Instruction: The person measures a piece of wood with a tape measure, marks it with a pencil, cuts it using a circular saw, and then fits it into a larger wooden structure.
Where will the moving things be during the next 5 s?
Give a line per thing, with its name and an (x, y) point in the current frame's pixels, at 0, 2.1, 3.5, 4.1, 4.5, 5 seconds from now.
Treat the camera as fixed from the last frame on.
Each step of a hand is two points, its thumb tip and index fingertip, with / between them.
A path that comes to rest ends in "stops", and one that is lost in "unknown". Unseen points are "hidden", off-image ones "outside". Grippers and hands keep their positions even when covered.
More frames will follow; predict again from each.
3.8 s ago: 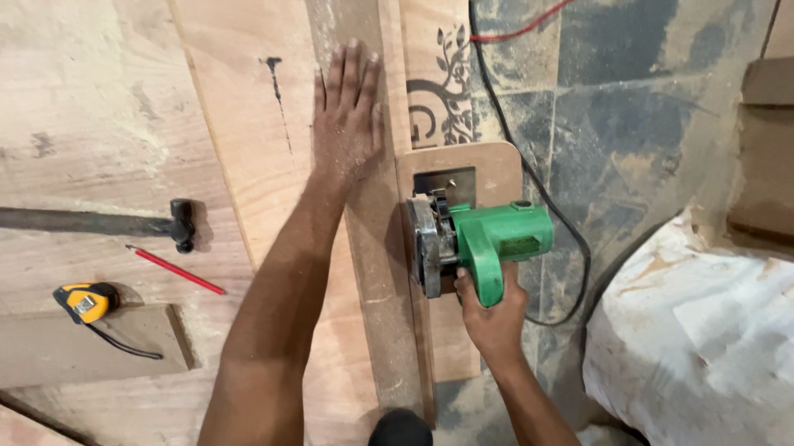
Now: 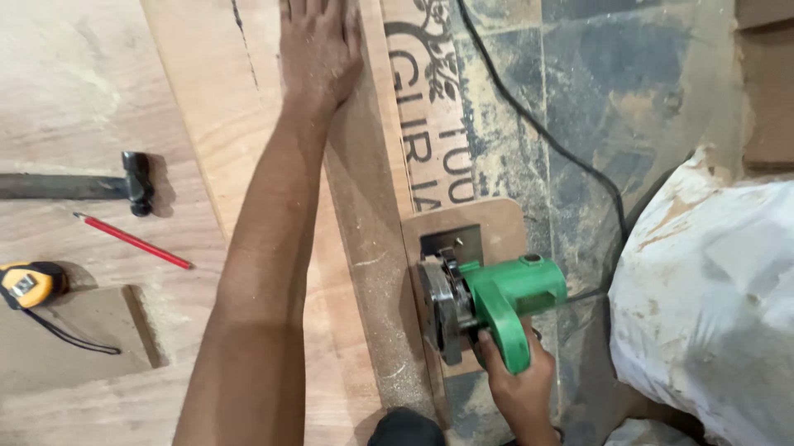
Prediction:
green circular saw: (484, 301) hidden (627, 72) stops
long brown straightedge board: (370, 223) (370, 223) (370, 223) (352, 200) (416, 195) (460, 160)
left hand: (352, 15)/outside (349, 19)/outside (348, 24)/outside (326, 94)/(289, 48) (319, 319)/(314, 284) (318, 321)/(312, 285)

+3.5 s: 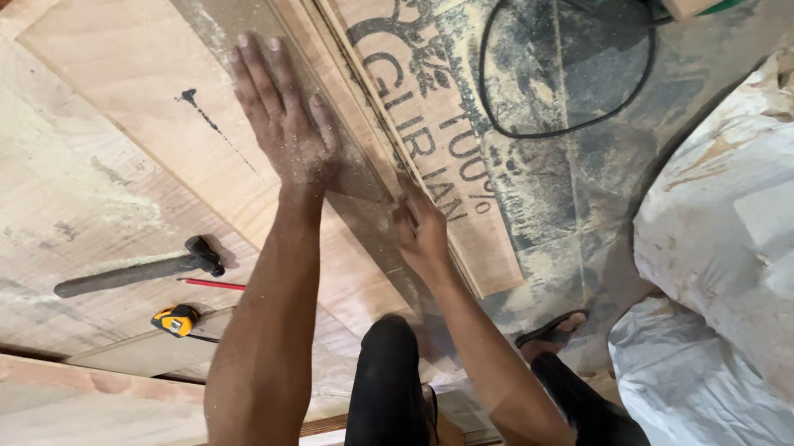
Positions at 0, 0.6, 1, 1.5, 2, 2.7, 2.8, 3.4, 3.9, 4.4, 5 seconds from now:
long brown straightedge board: (347, 180) (371, 208) (426, 214) (465, 152) (493, 199) stops
wide plywood panel: (205, 155) (205, 155) (205, 155) (205, 155) (367, 188) (381, 377) (362, 356) (363, 332) (321, 353) (333, 349) (347, 329)
left hand: (309, 91)/(274, 38) (314, 158)/(264, 138) (370, 305)/(358, 287) (369, 309)/(357, 293) (370, 304)/(356, 289) (299, 444)/(308, 432) (308, 433)/(309, 421) (351, 410)/(349, 381) outside outside outside
right hand: (403, 206)/(403, 175) (405, 307)/(449, 279) (431, 274)/(479, 240) (473, 218)/(518, 194) (481, 301)/(485, 291) outside outside outside outside outside outside

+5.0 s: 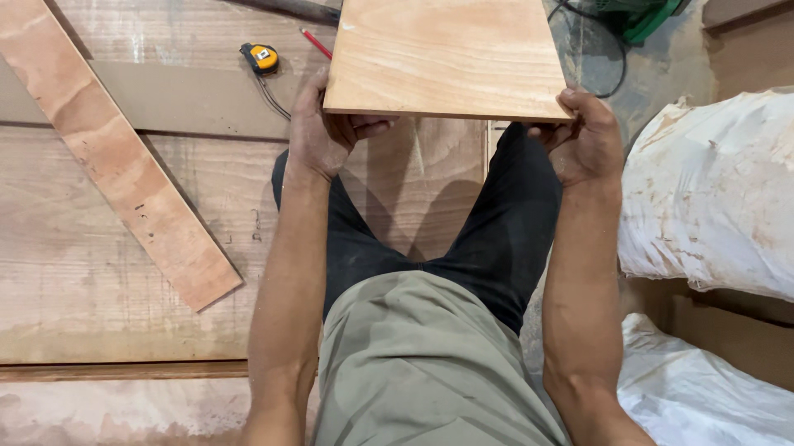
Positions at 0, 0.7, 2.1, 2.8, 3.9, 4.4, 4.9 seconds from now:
wide plywood panel: (444, 57) (482, 56) outside hidden hidden hidden outside
left hand: (320, 70)/(369, 75) (447, 73)/(460, 115) (374, 136)/(372, 164) unknown
right hand: (572, 93)/(545, 82) (522, 148)/(508, 171) (556, 86)/(555, 130) unknown

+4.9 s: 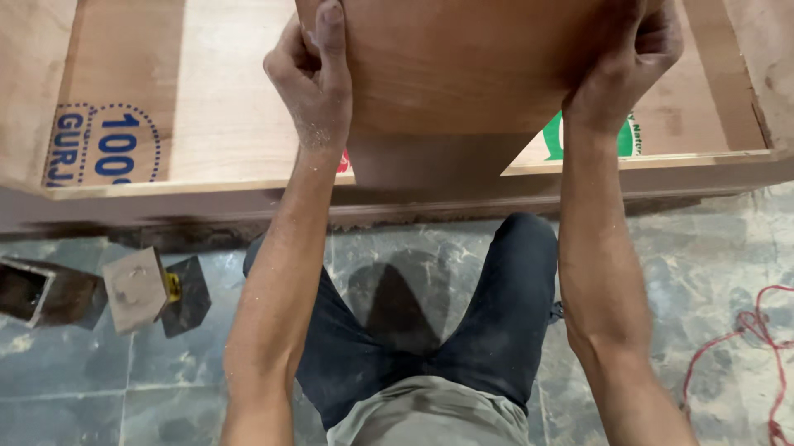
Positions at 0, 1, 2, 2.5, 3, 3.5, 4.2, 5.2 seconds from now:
wide plywood panel: (459, 64) (453, 66) (457, 72) (455, 72) (453, 85) (455, 86) (451, 88) (450, 92)
left hand: (330, 16)/(326, 70) (354, 59)/(354, 63) (362, 119)/(349, 111) (362, 119)/(346, 118) (356, 123)/(341, 126) stops
right hand: outside/(619, 38) (613, 9)/(605, 45) (525, 90)/(603, 52) (525, 94)/(604, 51) (531, 99)/(568, 75) (530, 113)/(543, 117) (525, 116)/(542, 117) (524, 115)/(544, 115)

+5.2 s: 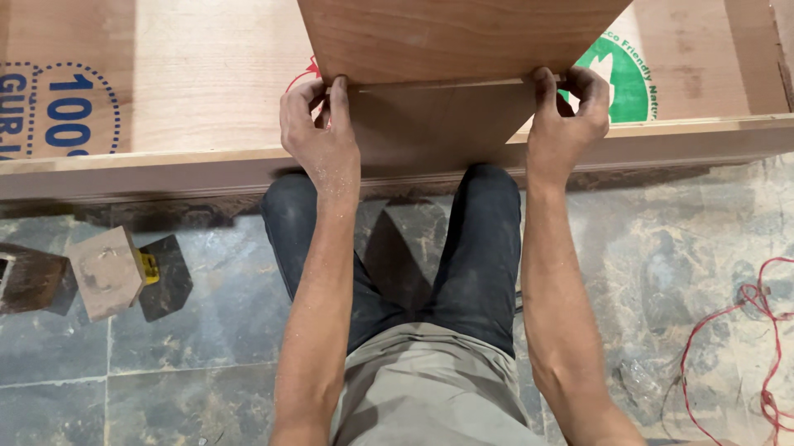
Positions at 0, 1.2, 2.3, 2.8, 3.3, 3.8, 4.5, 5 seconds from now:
wide plywood panel: (453, 40) (450, 40) (437, 46) (447, 28) (451, 33) (452, 28) outside outside
left hand: (339, 81)/(327, 84) (319, 95)/(321, 77) (341, 82)/(326, 82) (337, 74)/(328, 79) (345, 77)/(327, 78) (345, 74)/(324, 73) (343, 79)/(329, 81) (338, 85)/(326, 78)
right hand: (540, 69)/(563, 69) (561, 78)/(568, 64) (433, 79)/(530, 19) (416, 66)/(523, 8) (415, 68)/(517, 16) (402, 69)/(518, 23) (391, 70)/(522, 16) (395, 72)/(523, 7)

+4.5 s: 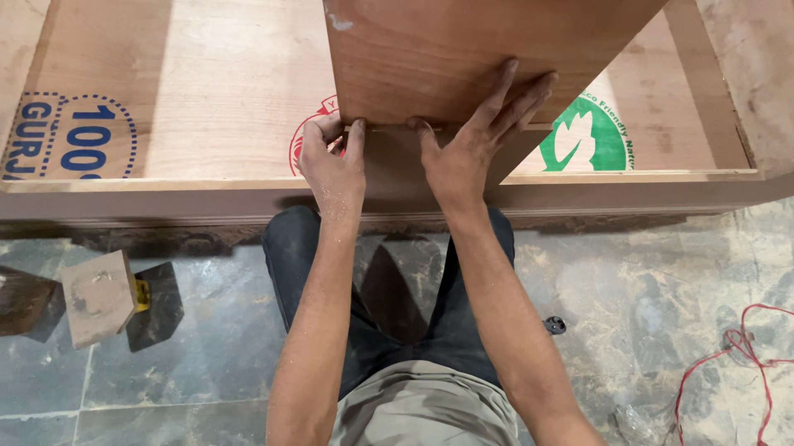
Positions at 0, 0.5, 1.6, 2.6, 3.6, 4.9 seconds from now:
wide plywood panel: (471, 59) (474, 55) (463, 69) (453, 93) (454, 89) (450, 96)
left hand: (359, 121)/(346, 122) (355, 126)/(344, 120) (357, 124)/(346, 123) (355, 148)/(337, 120) (394, 126)/(344, 123) (393, 126)/(347, 127)
right hand: (403, 115)/(517, 76) (406, 117)/(519, 69) (410, 119)/(518, 76) (422, 132)/(512, 94) (500, 122)/(579, 109) (511, 120)/(552, 119)

